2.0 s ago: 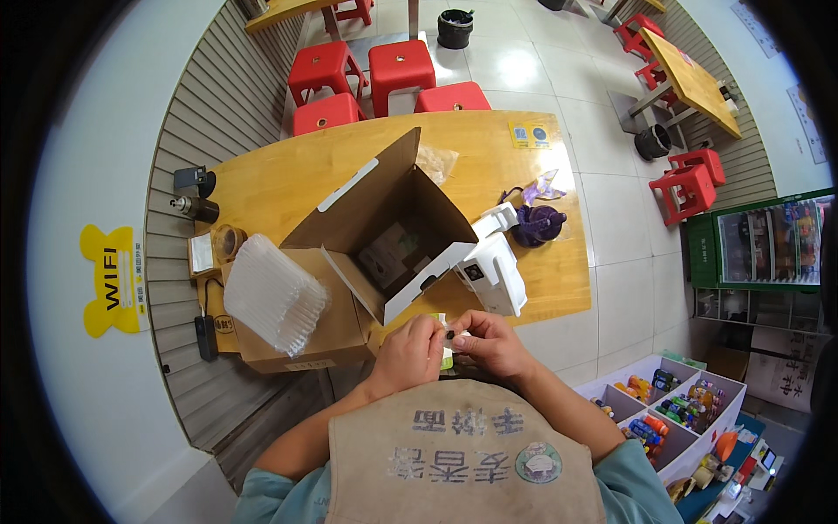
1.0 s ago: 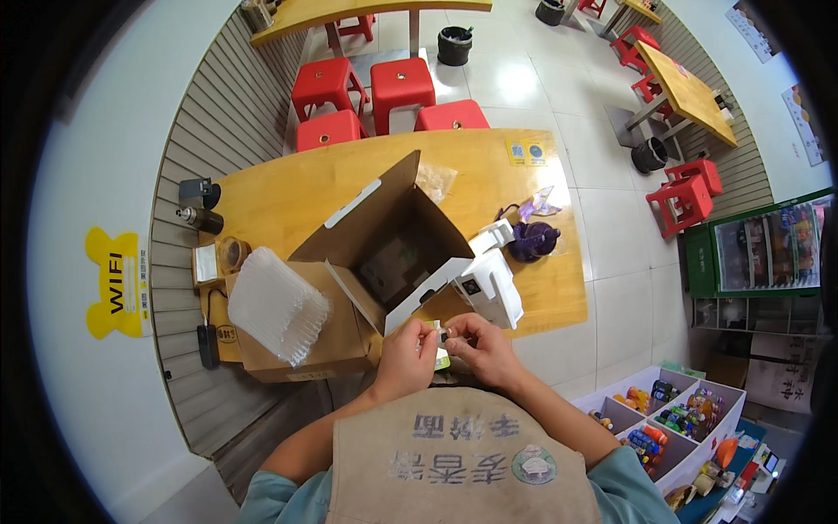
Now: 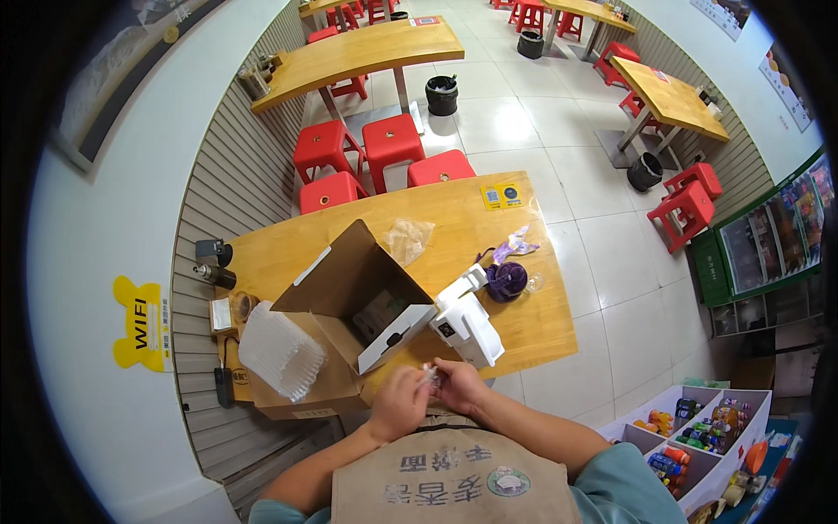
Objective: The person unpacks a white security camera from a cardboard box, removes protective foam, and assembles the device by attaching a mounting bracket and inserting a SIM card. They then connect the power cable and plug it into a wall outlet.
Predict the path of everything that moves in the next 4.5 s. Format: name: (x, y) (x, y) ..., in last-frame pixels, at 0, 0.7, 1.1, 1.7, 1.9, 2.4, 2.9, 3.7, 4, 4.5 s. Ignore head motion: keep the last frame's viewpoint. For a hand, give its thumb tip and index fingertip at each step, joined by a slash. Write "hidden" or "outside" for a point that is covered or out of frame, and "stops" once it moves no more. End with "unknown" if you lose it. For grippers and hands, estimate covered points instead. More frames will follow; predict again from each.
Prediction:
white security camera: (466, 321) (464, 314) (469, 332) (470, 338) (464, 347) (465, 348) (457, 361) (444, 356) stops
small black memory card: hidden hidden hidden hidden hidden hidden (569, 382) (541, 419) (541, 410) (532, 402)
small memory card packet: (429, 376) (420, 351) hidden hidden hidden hidden hidden hidden hidden hidden
left hand: (427, 385)/(424, 377) (422, 362)/(415, 360) (428, 331)/(447, 332) (399, 324)/(464, 307) (392, 334)/(465, 312) (384, 338)/(458, 309) (367, 355)/(438, 320) unknown
right hand: (438, 360)/(425, 369) (470, 349)/(492, 326) (486, 353)/(488, 341) (504, 354)/(485, 347) (533, 350)/(521, 349) (563, 368)/(560, 353) (571, 383)/(575, 365) (552, 422)/(551, 415) (547, 412)/(546, 394) (541, 408)/(537, 391)

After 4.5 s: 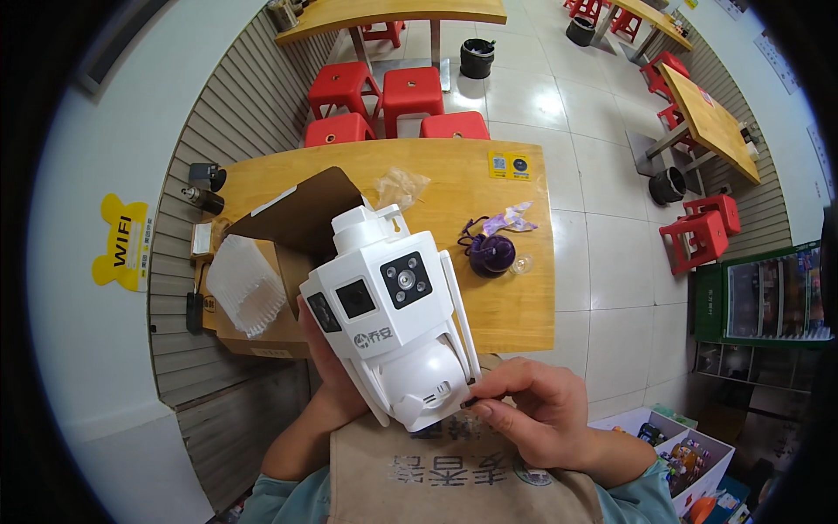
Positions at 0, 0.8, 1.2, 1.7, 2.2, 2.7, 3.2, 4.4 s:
white security camera: (388, 314) (392, 316) (391, 318) (390, 322) (390, 324) (383, 323) (383, 321) (374, 325)
small black memory card: (469, 402) (468, 415) (448, 409) (448, 405) (451, 407) hidden hidden hidden
left hand: (289, 297)/(391, 264) (287, 300)/(374, 265) (287, 304)/(373, 267) (281, 322)/(355, 281) (284, 331)/(354, 293) (289, 326)/(358, 292) (295, 318)/(364, 282) (285, 379)/(364, 334)
right hand: (478, 412)/(477, 392) (483, 428)/(471, 422) (477, 421)/(464, 407) (472, 423)/(460, 407) (463, 406)/(480, 396) (458, 407)/(477, 394) (461, 393)/(480, 360) (449, 403)/(451, 340)

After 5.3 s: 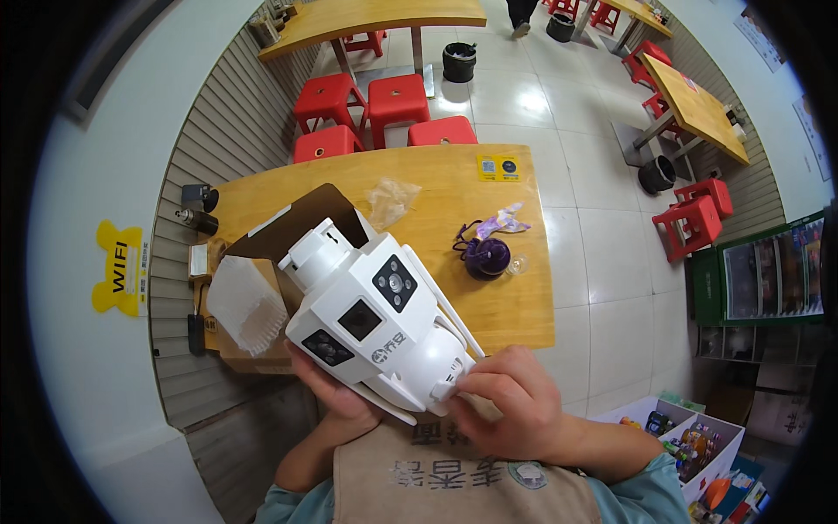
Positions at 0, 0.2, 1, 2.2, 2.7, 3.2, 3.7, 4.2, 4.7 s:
white security camera: (373, 321) (377, 325) (382, 326) (402, 300) (408, 305) (413, 307) (432, 312) (456, 309) (444, 296)
left hand: (286, 349)/(328, 301) (288, 345)/(340, 297) (291, 352)/(340, 301) (323, 300)/(382, 271) (333, 309)/(385, 282) (337, 301)/(394, 276) (378, 310)/(416, 283) (449, 318)/(445, 290) (437, 305)/(438, 300)
right hand: (461, 399)/(465, 385) (470, 390)/(468, 377) (462, 389)/(479, 351) (474, 335)/(456, 312) (472, 328)/(450, 323) (464, 330)/(440, 323) (492, 305)/(486, 260) (466, 326)/(477, 291) (451, 308)/(461, 286)

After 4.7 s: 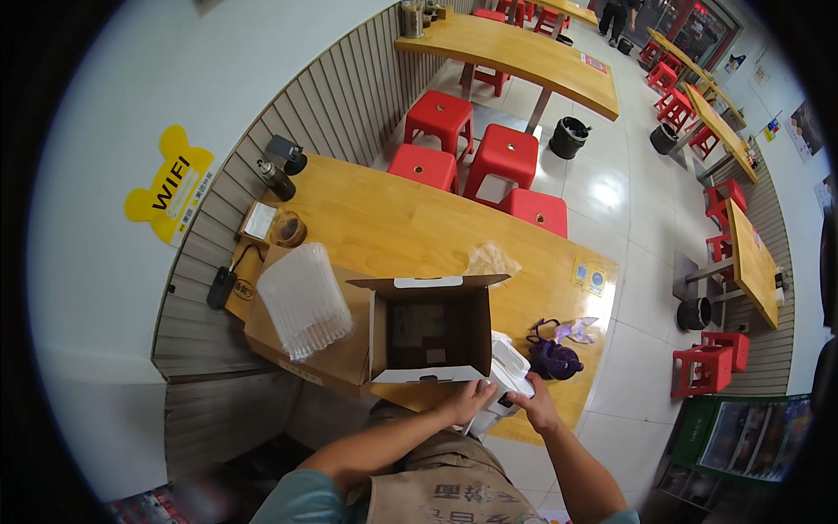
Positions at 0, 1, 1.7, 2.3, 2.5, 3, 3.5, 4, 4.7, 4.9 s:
small bag of green wall plugs: hidden hidden hidden (476, 429) (474, 456) (510, 443) (532, 435) (524, 407) hidden hidden
left hand: (494, 385)/(491, 377) (435, 341)/(435, 336) (442, 333)/(442, 326) (475, 432)/(477, 423) (476, 453)/(473, 445) (477, 463)/(474, 461) (440, 428)/(436, 425) (392, 403)/(394, 422) (378, 373)/(373, 373) (384, 370)/(378, 371)
right hand: (509, 395)/(520, 375) (521, 412)/(523, 403) (509, 437)/(512, 432) (487, 434)/(491, 425) (483, 454)/(491, 445) (486, 469)/(493, 466) (542, 424)/(541, 428) (543, 418)/(547, 415) (411, 344)/(414, 344) (420, 346)/(421, 345)

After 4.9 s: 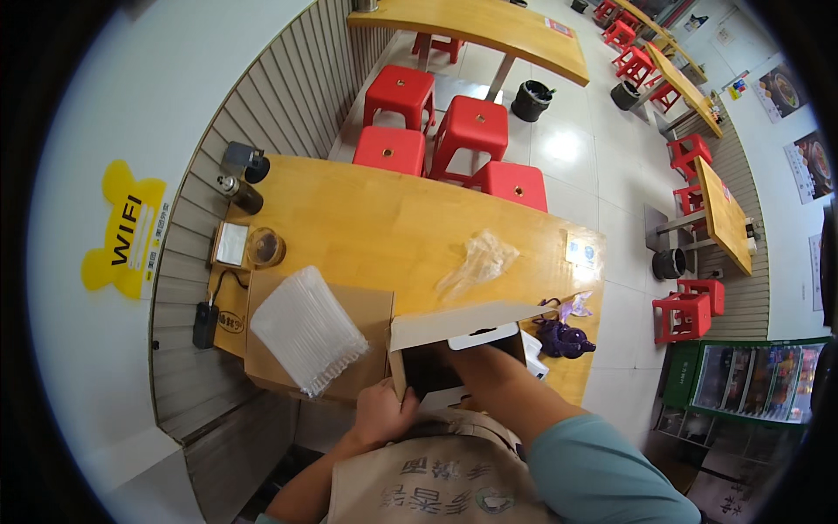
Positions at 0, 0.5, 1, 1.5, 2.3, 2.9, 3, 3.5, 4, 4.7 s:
open white cardboard box: (452, 356) (459, 352) (464, 346) (449, 271) (397, 208) stops
white power cable: hidden hidden hidden hidden (578, 397) (546, 406) (549, 407) (545, 419) (536, 416) (492, 387)
white power adapter: hidden hidden hidden hidden (605, 394) (574, 412) (572, 414) (578, 413) (595, 422) (634, 388)
thin white twist tie: hidden hidden hidden hidden (565, 392) (532, 406) (536, 406) (539, 414) (550, 414) (607, 376)
left hand: (414, 391)/(406, 391) (414, 383)/(407, 388) (416, 386)/(405, 390) (373, 289)/(378, 272) (526, 385)/(523, 368) (544, 424)/(540, 401) (544, 426)/(542, 404) (542, 431)/(540, 410) (534, 422)/(537, 408) (485, 390)/(496, 381)
right hand: (428, 345)/(428, 343) (436, 345)/(434, 342) (436, 342)/(432, 338) (476, 324)/(473, 294) (590, 405)/(586, 379) (557, 422)/(562, 411) (558, 422)/(565, 413) (570, 423)/(565, 421) (587, 423)/(578, 425) (615, 392)/(619, 390)

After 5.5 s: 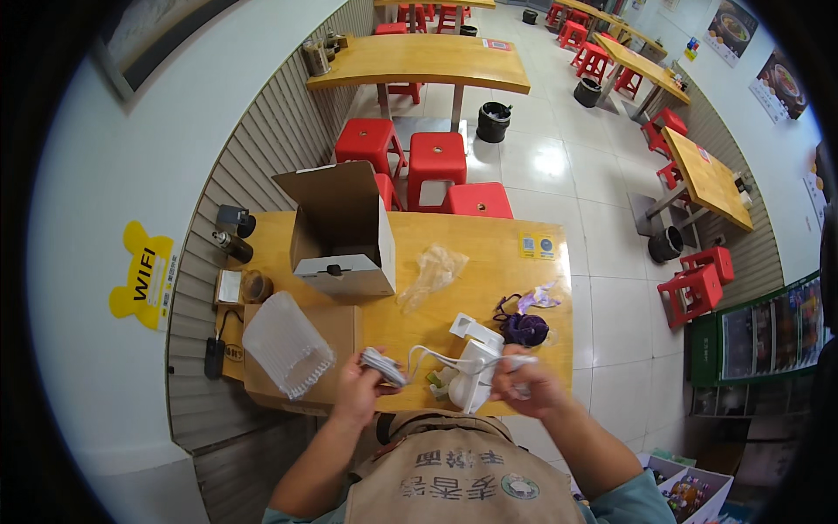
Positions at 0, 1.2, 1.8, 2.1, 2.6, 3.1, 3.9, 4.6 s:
white power cable: (389, 367) (346, 386) (364, 397) (367, 446) (358, 474) (383, 492) (431, 488) hidden
white power adapter: (521, 368) (417, 332) (418, 343) (419, 350) (420, 360) stops
left hand: (378, 364)/(379, 350) (319, 385)/(323, 366) (363, 400)/(354, 363) (359, 449)/(350, 413) (308, 471)/(316, 454) (194, 434)/(202, 436) (432, 475)/(429, 486) (467, 369)/(462, 358)
right hand: (514, 375)/(510, 362) (415, 346)/(418, 322) (375, 385)/(376, 385) (380, 425)/(383, 423) (444, 470)/(443, 473) (668, 472)/(661, 469) (431, 495)/(441, 495) (505, 359)/(495, 362)

